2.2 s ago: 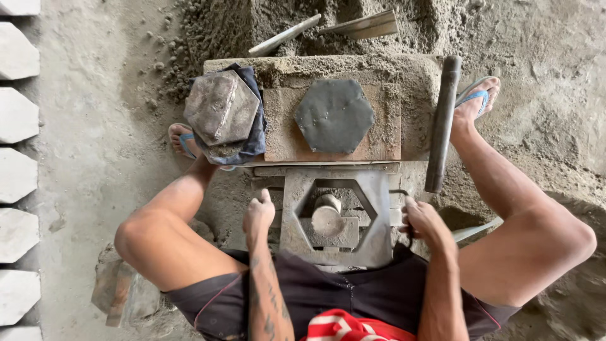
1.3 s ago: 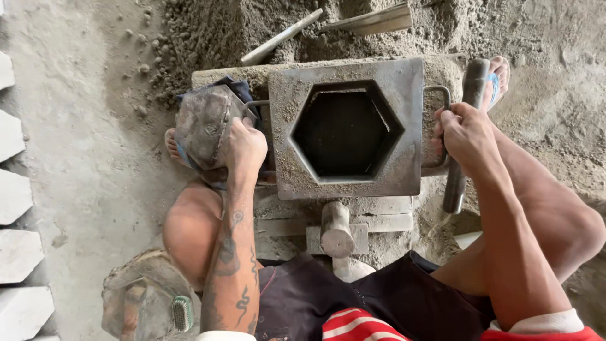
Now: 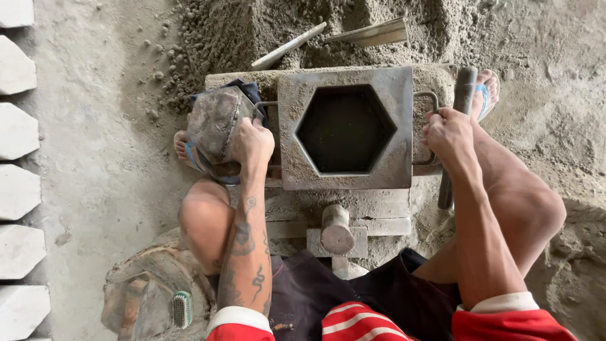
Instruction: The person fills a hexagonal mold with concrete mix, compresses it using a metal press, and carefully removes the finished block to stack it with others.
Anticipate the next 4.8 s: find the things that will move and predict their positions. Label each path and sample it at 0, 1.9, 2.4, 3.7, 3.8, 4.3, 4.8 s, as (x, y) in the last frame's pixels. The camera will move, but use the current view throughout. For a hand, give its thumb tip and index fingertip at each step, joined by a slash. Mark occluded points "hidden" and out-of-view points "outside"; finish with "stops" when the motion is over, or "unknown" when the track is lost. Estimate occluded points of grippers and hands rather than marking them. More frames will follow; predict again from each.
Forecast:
pale wooden paddle: (289, 45) (289, 45) (289, 45) outside outside (292, 49) (287, 22)
brown flat paddle: (370, 34) (370, 34) (370, 34) outside outside (373, 44) hidden
left hand: (255, 120)/(255, 124) (327, 151)/(298, 113) (331, 134)/(293, 108) outside outside (297, 51)/(293, 51) (298, 26)/(294, 19)
right hand: (433, 117)/(424, 119) (411, 107)/(412, 77) (388, 113)/(402, 81) outside outside (364, 31)/(366, 30) (387, 16)/(386, 21)

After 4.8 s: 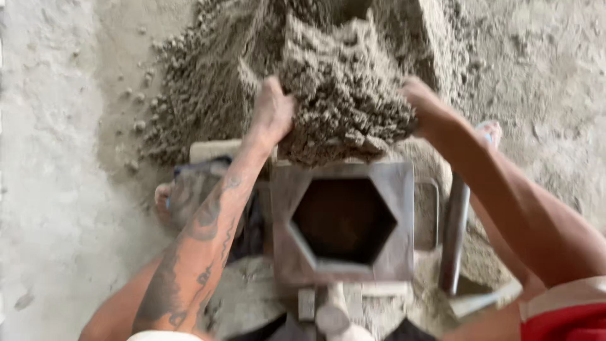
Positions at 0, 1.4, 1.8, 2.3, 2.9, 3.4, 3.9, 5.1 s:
pale wooden paddle: (284, 104) (283, 216) (309, 186) (281, 209) (284, 180) (287, 179) (314, 201) (328, 209)
brown flat paddle: hidden (347, 206) (412, 204) (405, 173) (450, 112) (398, 119) (369, 175) (353, 251)
left hand: (295, 104)/(291, 93) (295, 224)/(280, 217) (310, 210)/(305, 189) (293, 235)/(286, 215) (288, 198)/(278, 185) (286, 202)/(281, 187) (314, 209)/(312, 190) (334, 211)/(356, 202)
right hand: (388, 95)/(386, 98) (388, 221)/(373, 210) (426, 247)/(415, 235) (431, 210)/(417, 199) (454, 105)/(444, 95) (390, 116)/(384, 106) (397, 210)/(388, 199) (379, 243)/(378, 241)

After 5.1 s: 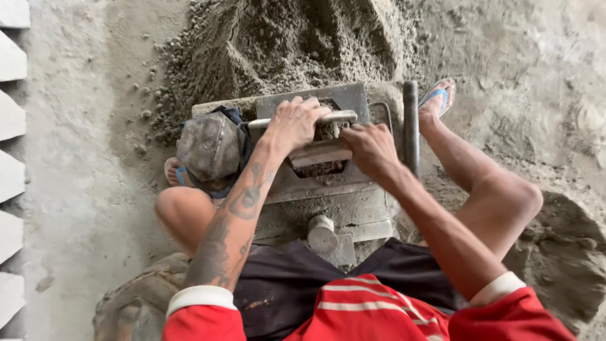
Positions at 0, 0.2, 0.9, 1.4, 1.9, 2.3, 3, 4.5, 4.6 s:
pale wooden paddle: (303, 120) (272, 90) (286, 136) (309, 110) (264, 119) (270, 54) (270, 72) stops
brown flat paddle: (327, 152) (349, 121) (351, 110) (338, 155) (311, 112) (350, 49) (317, 62) hidden hidden
left hand: (306, 114)/(323, 111) (273, 110)/(278, 90) (294, 128)/(290, 129) (302, 120)/(302, 109) (263, 118)/(258, 109) (259, 53)/(261, 49) (280, 38)/(285, 42) (156, 226)/(122, 205) (144, 264)/(112, 256)
right hand: (346, 143)/(346, 144) (374, 130)/(361, 122) (363, 139)/(354, 124) (359, 155)/(360, 157) (334, 102)/(335, 107) (361, 26)/(364, 41) (328, 54)/(322, 49) (118, 228)/(100, 216) (103, 269)/(102, 288)

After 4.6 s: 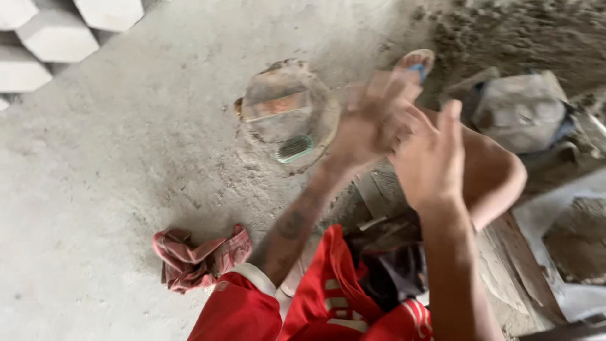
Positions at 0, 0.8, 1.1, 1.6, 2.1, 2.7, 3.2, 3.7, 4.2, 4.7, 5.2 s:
hexagonal press plate with handle: (276, 104) (336, 67) (583, 147) outside (592, 254) (601, 249) (597, 245) (586, 239) (577, 240) (573, 240) (584, 239)
thick metal rod: (588, 334) (588, 334) (588, 334) (588, 334) (588, 334) outside outside outside outside (599, 304) (593, 302)
left hand: (414, 127)/(417, 90) (332, 82)/(330, 65) (564, 177)/(577, 131) (603, 259)/outside outside (597, 277)/(602, 251) (572, 262)/outside (549, 242)/outside (546, 242)/outside (540, 240)/outside (559, 256)/outside
right hand: (449, 106)/(399, 103) (353, 83)/(349, 65) (591, 180)/outside outside outside/(603, 278) outside outside outside/(602, 290) outside/(583, 300) (604, 320)/(558, 322) outside/(552, 317)

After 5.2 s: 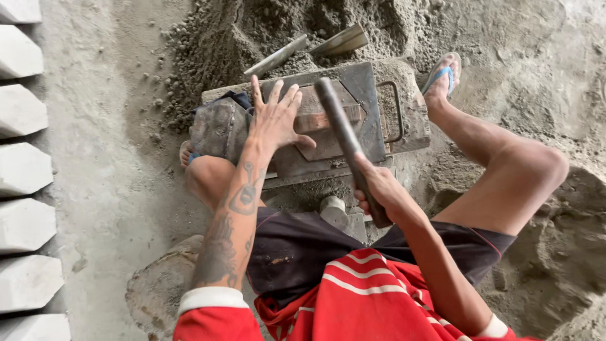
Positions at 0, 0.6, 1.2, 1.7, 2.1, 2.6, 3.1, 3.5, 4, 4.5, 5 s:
hexagonal press plate with handle: (322, 120) (325, 120) (325, 116) (113, 237) (147, 311) (152, 309) stops
thick metal rod: (352, 152) (387, 137) stops
thin rectangular metal scoop plate: (478, 208) (478, 208) (478, 208) (478, 208) (478, 208) (478, 208) (478, 208) (478, 208) (478, 208) (587, 194) (366, 84)
left hand: (322, 151)/(304, 94) (335, 137)/(316, 94) (324, 126)/(316, 111) (125, 226)/(89, 220) (151, 307)/(144, 312) (121, 300)/(114, 279) (467, 207)/(452, 150) (527, 233)/(524, 230) (476, 225)/(461, 212) (538, 182)/(555, 179) (253, 122)/(260, 118)
right hand: (356, 156)/(355, 187) (388, 143)/(389, 158) (342, 122)/(337, 103) (100, 262)/(86, 229) (145, 319)/(137, 297) (114, 277)/(129, 276) (446, 163)/(405, 148) (538, 227)/(521, 218) (467, 223)/(461, 228) outside/(599, 199) (366, 87)/(374, 93)

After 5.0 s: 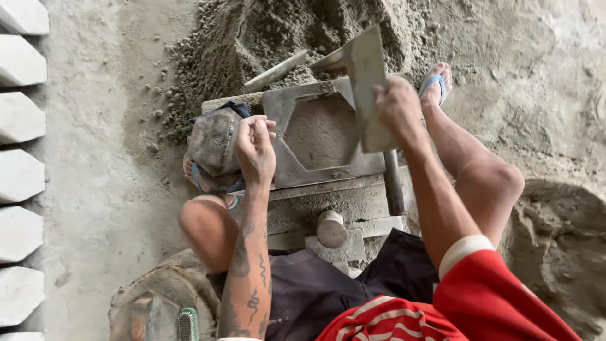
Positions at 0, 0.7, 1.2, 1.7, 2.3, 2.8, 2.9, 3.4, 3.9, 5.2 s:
thin rectangular metal scoop plate: (371, 90) (288, 157) (296, 147) (305, 139) (576, 192) (413, 257) (410, 255) (441, 245) (533, 218) (354, 80)
left hand: (259, 122)/(266, 119) (216, 110)/(226, 105) (221, 109)/(230, 105) (218, 113)/(231, 111) (555, 159)/(541, 139) (549, 190)/(518, 178) (554, 195)/(516, 183) (544, 207)/(516, 192) (580, 170)/(560, 156) (296, 112)/(289, 90)
right hand: (371, 91)/(379, 98) (298, 155)/(306, 159) (315, 150)/(320, 152) (321, 137)/(322, 143) (604, 193)/(589, 187) (406, 262)/(402, 264) (405, 260)/(401, 263) (435, 245)/(438, 244) (534, 222)/(538, 222) (353, 104)/(358, 98)

